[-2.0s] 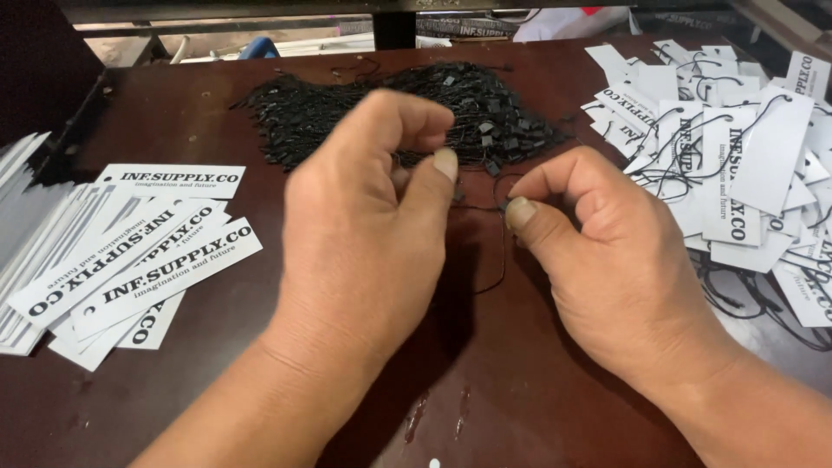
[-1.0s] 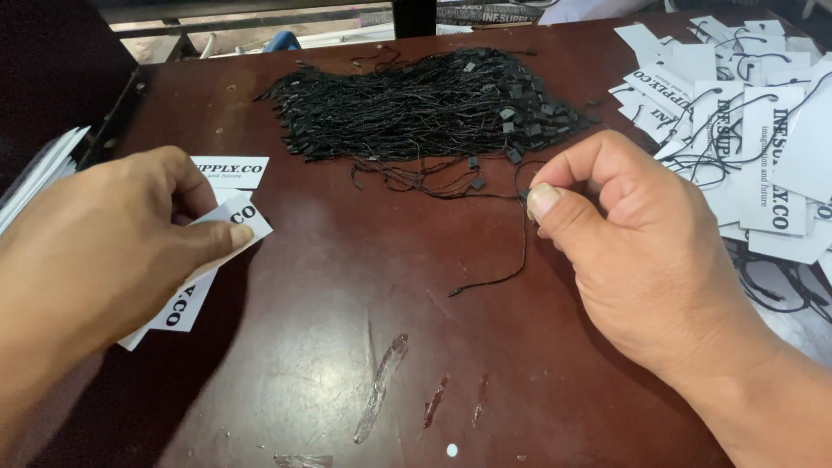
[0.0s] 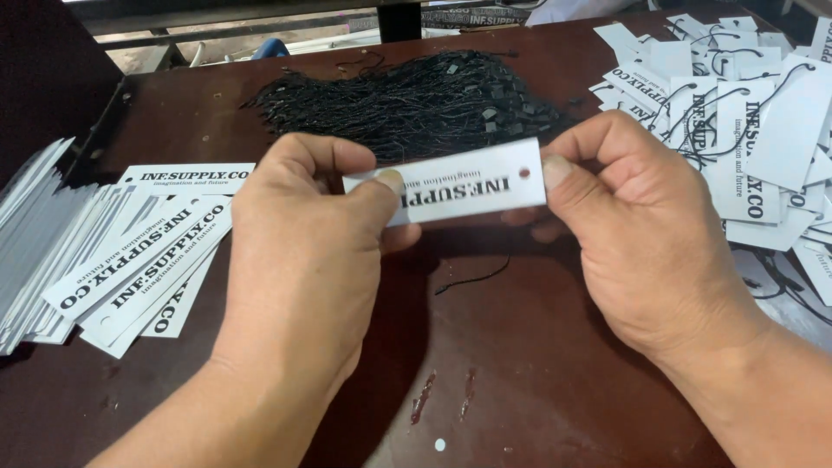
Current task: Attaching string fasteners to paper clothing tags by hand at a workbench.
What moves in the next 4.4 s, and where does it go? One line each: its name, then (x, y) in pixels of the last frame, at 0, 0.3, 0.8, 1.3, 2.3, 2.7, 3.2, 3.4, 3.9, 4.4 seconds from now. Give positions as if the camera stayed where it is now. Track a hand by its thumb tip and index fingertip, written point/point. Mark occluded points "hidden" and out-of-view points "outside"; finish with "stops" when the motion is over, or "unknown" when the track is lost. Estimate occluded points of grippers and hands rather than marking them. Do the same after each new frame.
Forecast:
white printed paper tag: (445, 185) (449, 204) (472, 226) (492, 308) (538, 179) (518, 158) (516, 260) (525, 268) (517, 276) (519, 279)
black string fastener: (525, 188) (533, 181) (547, 168) (517, 187) hidden hidden hidden hidden hidden hidden
left hand: (391, 173)/(369, 160) (402, 198)/(377, 179) (448, 263)/(463, 240) (497, 271)/(528, 271) (561, 164)/(574, 163) (543, 178)/(553, 163) (525, 154)/(523, 195) (525, 174)/(521, 200) (522, 181)/(510, 196) (523, 186)/(508, 190)
right hand: (536, 161)/(539, 176) (553, 156)/(540, 164) (556, 157)/(559, 170) (528, 184)/(542, 200) (571, 163)/(565, 174) (559, 169)/(557, 179) (533, 175)/(538, 183) (533, 184)/(532, 191) (544, 192)/(529, 197) (545, 193)/(525, 205)

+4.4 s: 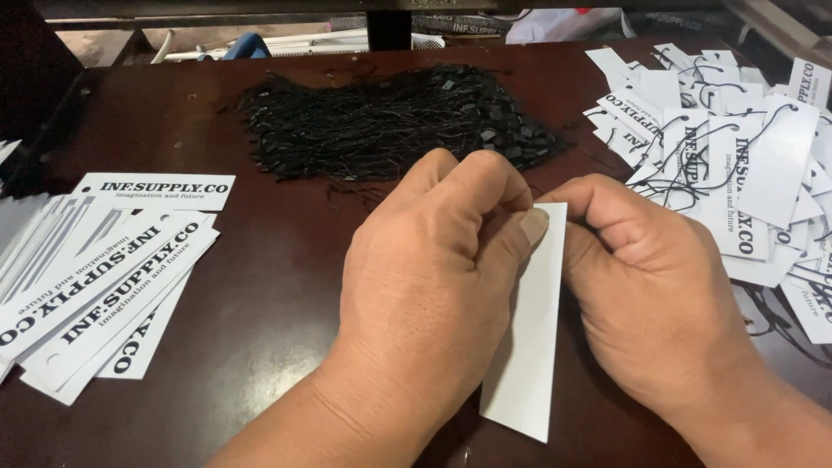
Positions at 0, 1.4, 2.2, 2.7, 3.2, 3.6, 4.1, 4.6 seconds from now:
white printed paper tag: (529, 322) (677, 267) (769, 254) outside outside stops
black string fastener: hidden (636, 167) (741, 155) (814, 127) (792, 207) stops
left hand: (533, 221)/(517, 225) (407, 141)/(407, 181) (389, 156)/(391, 193) (396, 158)/(402, 179) (396, 163)/(405, 175) (396, 162)/(404, 172) (394, 156)/(399, 163) (405, 168)/(412, 178)
right hand: (548, 224)/(526, 235) (661, 185)/(659, 144) (734, 207)/(760, 162) (815, 180)/outside outside (780, 189)/(795, 123) (627, 240)/(602, 210) (526, 295)/(514, 212)

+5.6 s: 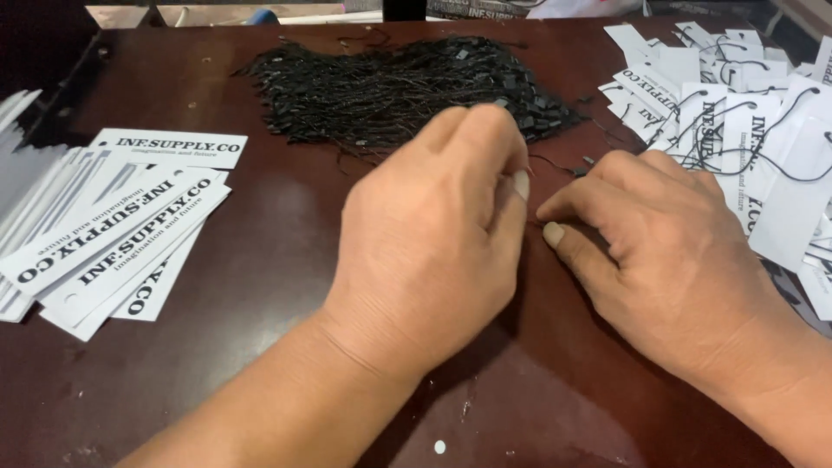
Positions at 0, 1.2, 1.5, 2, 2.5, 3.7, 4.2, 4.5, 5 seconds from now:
black string fastener: (534, 214) (593, 178) (592, 151) (597, 136) (603, 144) (558, 263) (567, 258) (562, 241) (558, 298)
left hand: (507, 186)/(505, 181) (535, 177)/(521, 193) (490, 157)/(482, 163) (420, 134)/(431, 150) (455, 142)/(440, 160) (568, 230)/(571, 210) (558, 243)/(555, 248) (538, 226)/(554, 215) (554, 234)/(574, 227)
right hand: (558, 229)/(554, 222) (654, 170)/(674, 160) (723, 155)/(715, 144) (760, 152)/(752, 128) (745, 151)/(759, 126) (563, 251)/(562, 235) (560, 246)/(579, 253) (562, 251)/(573, 231) (560, 257)/(567, 253)

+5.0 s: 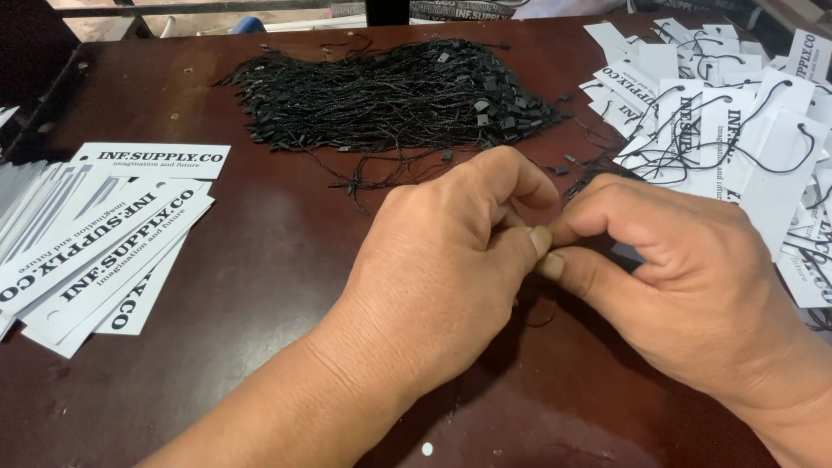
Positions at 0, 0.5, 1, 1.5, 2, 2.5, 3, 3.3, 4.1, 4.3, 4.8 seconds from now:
white printed paper tag: (75, 242) (75, 242) (75, 242) (75, 242) (75, 242) (75, 242) (75, 242) (75, 242) (90, 249) (54, 267) outside
black string fastener: (539, 299) (538, 300) (548, 306) (556, 295) (561, 293) (562, 297) (562, 312) (568, 307) (555, 315) (552, 313) hidden
left hand: (532, 236)/(551, 228) (522, 231)/(538, 215) (539, 229)/(553, 230) (518, 216)/(519, 220) (195, 194)/(191, 182) (143, 227)/(97, 208) (135, 229)/(97, 219) (146, 220)/(105, 209) (154, 217)/(101, 212) (146, 215)/(94, 212) (135, 206)/(95, 208)
right hand: (540, 258)/(547, 254) (554, 255)/(553, 235) (543, 254)/(551, 251) (559, 231)/(555, 234) (564, 231)/(562, 240) (567, 232)/(568, 246) (561, 243)/(567, 258) (567, 238)/(569, 253) (553, 240)/(556, 257) (548, 240)/(555, 256) (552, 240)/(554, 244)

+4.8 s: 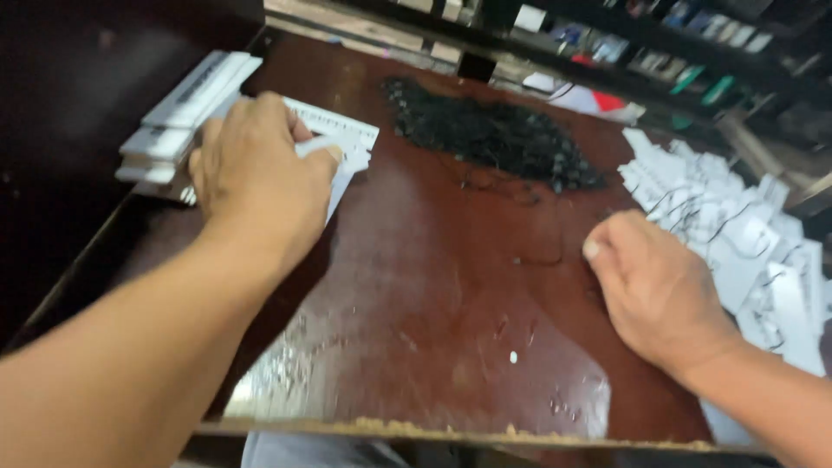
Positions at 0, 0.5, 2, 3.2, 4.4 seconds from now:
white printed paper tag: (318, 153) (325, 145) (361, 155) (589, 164) (619, 188)
black string fastener: hidden hidden (610, 320) hidden (596, 252)
left hand: (328, 150)/(299, 144) (335, 166)/(310, 160) (329, 159)/(307, 160) (558, 184)/(583, 174) (568, 206)/(592, 179)
right hand: (599, 247)/(597, 253) (632, 274)/(632, 285) (620, 278)/(622, 288) (606, 177)/(601, 187) (626, 190)/(621, 202)

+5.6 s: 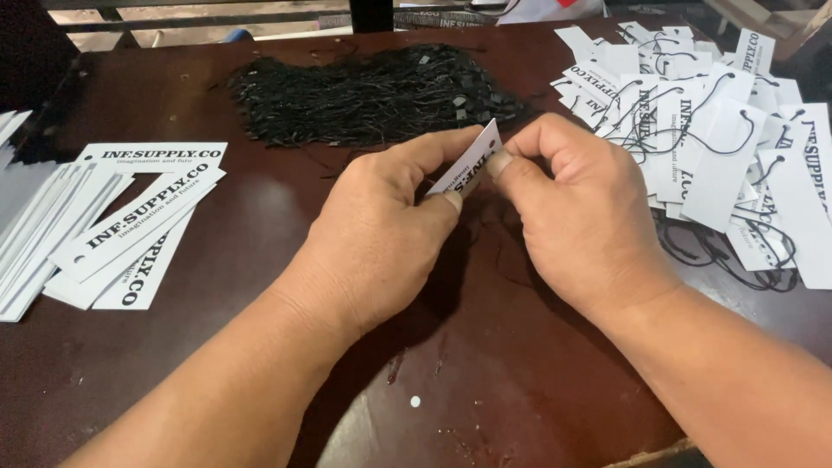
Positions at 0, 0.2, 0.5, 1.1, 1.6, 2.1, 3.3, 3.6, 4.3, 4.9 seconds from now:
white printed paper tag: (455, 179) (460, 181) (464, 188) (452, 204) (454, 195) (465, 218) (513, 270) (511, 262) (515, 192) (551, 162)
black string fastener: (501, 234) (502, 238) (504, 239) (498, 232) (503, 231) (503, 222) (489, 190) (486, 180) (486, 127) (513, 101)
left hand: (447, 196)/(498, 140) (448, 205)/(503, 147) (456, 213)/(510, 151) (441, 214)/(504, 161) (439, 216)/(499, 153) (472, 163)/(500, 162) (470, 177)/(464, 202) (457, 170)/(459, 195) (407, 108)/(414, 131) (385, 117)/(394, 135)
right hand: (502, 161)/(505, 187) (507, 162)/(504, 187) (512, 158)/(510, 183) (509, 163)/(499, 180) (507, 157)/(505, 173) (487, 147)/(490, 170) (512, 225)/(494, 235) (511, 217)/(492, 222) (521, 157)/(532, 89) (565, 153)/(553, 123)

